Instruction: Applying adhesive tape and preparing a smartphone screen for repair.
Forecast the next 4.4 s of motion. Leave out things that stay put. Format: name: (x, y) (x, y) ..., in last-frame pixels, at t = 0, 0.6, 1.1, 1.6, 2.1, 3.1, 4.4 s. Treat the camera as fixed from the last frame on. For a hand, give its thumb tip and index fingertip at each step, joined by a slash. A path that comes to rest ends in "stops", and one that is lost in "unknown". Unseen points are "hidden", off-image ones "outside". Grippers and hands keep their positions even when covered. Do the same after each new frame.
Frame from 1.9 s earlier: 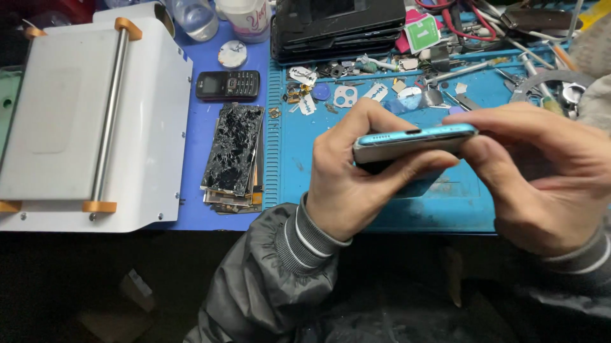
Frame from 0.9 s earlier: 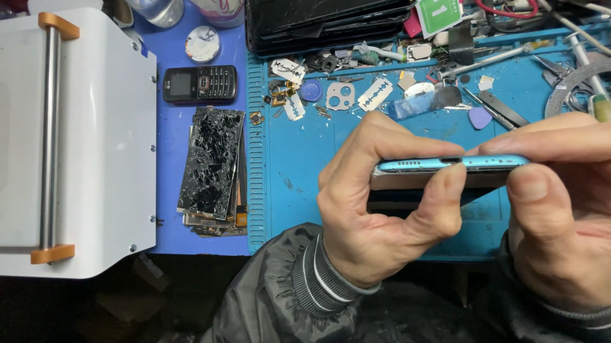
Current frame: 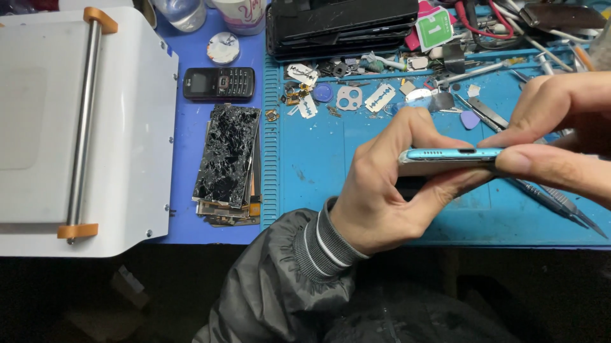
light blue smartphone with taped screen: (458, 165) (466, 164) (453, 168) (421, 166) (420, 168) (466, 172) (420, 182)
left hand: (478, 181)/(463, 153) (475, 185)/(456, 162) (473, 190)/(451, 164) (471, 189)/(446, 170) (471, 189)/(451, 169) (485, 187)/(455, 161) (463, 186)/(441, 162)
right hand: (508, 161)/(505, 155) (522, 162)/(506, 148) (467, 170)/(509, 165) (445, 172)/(497, 167) (443, 174)/(495, 167) (514, 176)/(520, 162) (420, 156)/(499, 162)

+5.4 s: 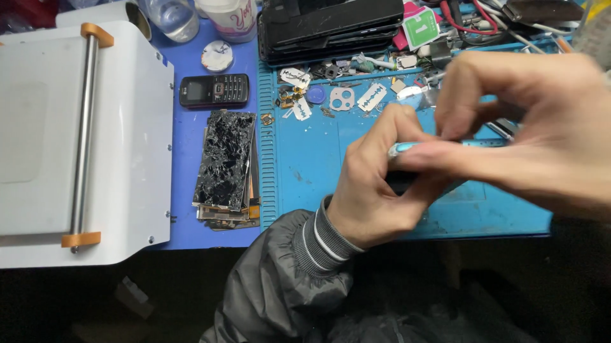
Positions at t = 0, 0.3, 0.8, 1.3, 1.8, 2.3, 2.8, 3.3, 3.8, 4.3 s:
light blue smartphone with taped screen: (406, 171) (408, 174) (407, 175) (406, 183) (438, 164) (438, 162) (431, 161) (431, 157) stops
left hand: (451, 178)/(432, 156) (450, 176)/(427, 153) (442, 177)/(419, 154) (443, 179)/(424, 157) (458, 177)/(425, 158) (462, 174)/(427, 157) (457, 166)/(420, 152) (458, 164)/(422, 151) (452, 164)/(419, 150) (449, 162)/(418, 146)
right hand: (423, 157)/(464, 149) (400, 150)/(471, 149) (399, 143)/(473, 146) (402, 151)/(459, 147) (540, 154)/(508, 133) (495, 154)/(494, 141) (488, 154)/(491, 137) (486, 142)/(490, 132) (487, 144)/(478, 134) (499, 146)/(476, 136)

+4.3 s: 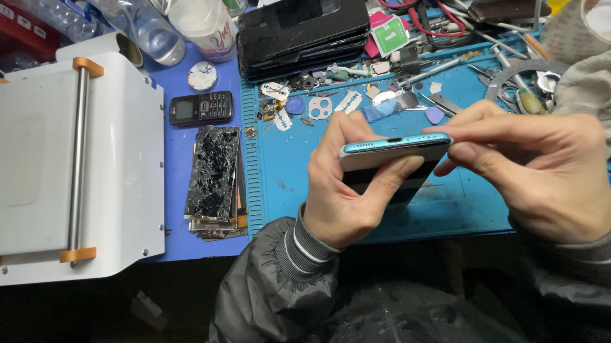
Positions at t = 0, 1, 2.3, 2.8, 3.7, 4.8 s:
light blue smartphone with taped screen: (395, 160) (391, 161) (408, 163) (407, 158) (385, 162) (403, 162)
left hand: (412, 165)/(379, 152) (413, 169)/(380, 156) (425, 175)/(387, 161) (424, 173)/(383, 159) (417, 173)/(378, 159) (421, 178)/(385, 161)
right hand: (464, 145)/(442, 138) (430, 139)/(452, 150) (498, 134)/(466, 123) (473, 159)/(452, 141) (408, 147)/(403, 136) (445, 147)/(432, 138)

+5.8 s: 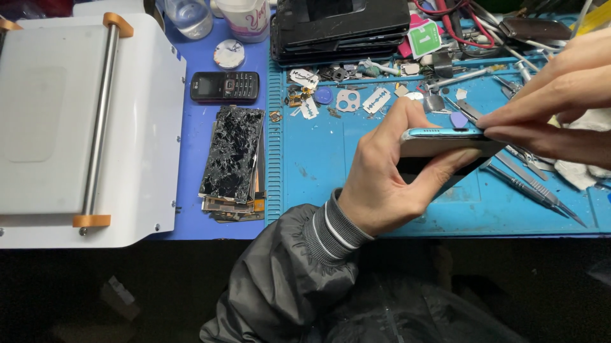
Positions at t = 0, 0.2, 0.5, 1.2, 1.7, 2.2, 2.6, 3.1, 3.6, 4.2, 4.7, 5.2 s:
light blue smartphone with taped screen: (449, 149) (450, 149) (450, 149) (448, 150) (427, 152) (446, 151) (444, 151) (419, 155) (429, 150) (416, 155) (429, 152) (424, 154)
left hand: (468, 161)/(432, 143) (468, 161)/(434, 143) (471, 162)/(434, 144) (465, 162)/(430, 142) (462, 166)/(438, 139) (465, 165)/(430, 146) (463, 167)/(432, 147) (456, 165)/(434, 140) (455, 163)/(432, 142) (444, 164)/(431, 133) (456, 164)/(425, 146) (457, 167)/(428, 145)
right hand: (508, 144)/(493, 128) (508, 143)/(493, 129) (506, 148)/(491, 131) (497, 147)/(476, 133) (449, 151)/(433, 135) (486, 144)/(474, 130) (482, 147)/(473, 133) (436, 144)/(435, 132) (450, 142)/(445, 128) (417, 137)/(426, 130) (451, 142)/(446, 132) (441, 146)/(443, 136)

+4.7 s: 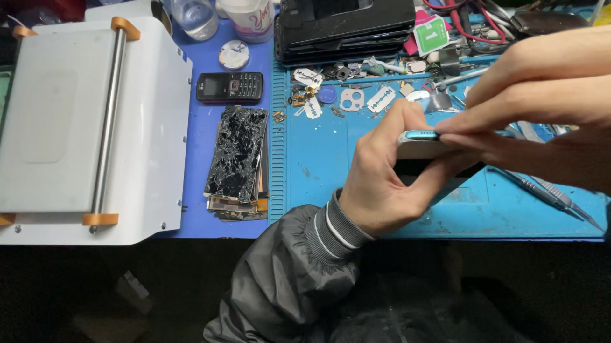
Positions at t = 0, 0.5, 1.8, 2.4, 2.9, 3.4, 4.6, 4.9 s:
light blue smartphone with taped screen: (434, 152) (430, 153) (449, 154) (427, 168) (422, 186) (465, 167) (380, 162) (401, 177)
left hand: (462, 164)/(431, 146) (464, 167)/(434, 145) (469, 165)/(434, 148) (474, 175)/(439, 160) (463, 182)/(440, 167) (483, 183)/(453, 164) (407, 156)/(398, 145) (432, 173)/(426, 165)
right hand: (458, 141)/(453, 132) (448, 145)/(449, 135) (491, 145)/(482, 134) (440, 153)/(490, 156) (407, 150)/(487, 148) (544, 135)/(509, 101) (442, 217)/(438, 204) (448, 185)/(469, 220)

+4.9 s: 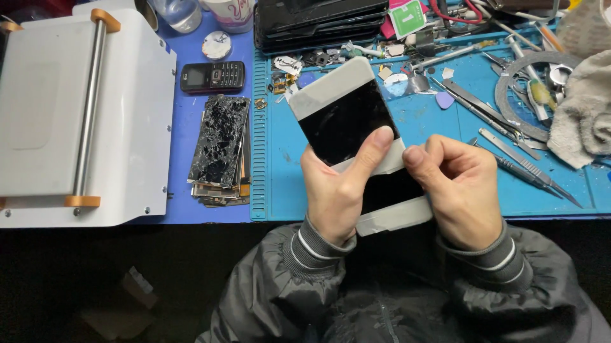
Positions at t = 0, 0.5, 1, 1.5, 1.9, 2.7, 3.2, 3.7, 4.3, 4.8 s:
light blue smartphone with taped screen: (361, 147) (362, 139) (348, 137) (320, 128) (339, 135) (341, 130) (336, 133) (332, 125) (347, 135) (351, 139)
left hand: (383, 138)/(379, 131) (376, 122)/(372, 112) (353, 115)/(353, 113) (329, 105)/(329, 109) (349, 111)/(338, 105) (356, 115)/(352, 112) (348, 114)/(344, 110) (345, 110)/(342, 107) (360, 121)/(357, 114) (364, 120)/(360, 116)
right hand: (409, 154)/(430, 188) (403, 135)/(418, 167) (393, 149)/(398, 161) (383, 157)/(376, 151) (389, 154)/(386, 158) (391, 146)/(396, 160) (391, 168)/(384, 157) (403, 161)/(384, 148) (395, 153)/(401, 166) (395, 137)/(412, 164)

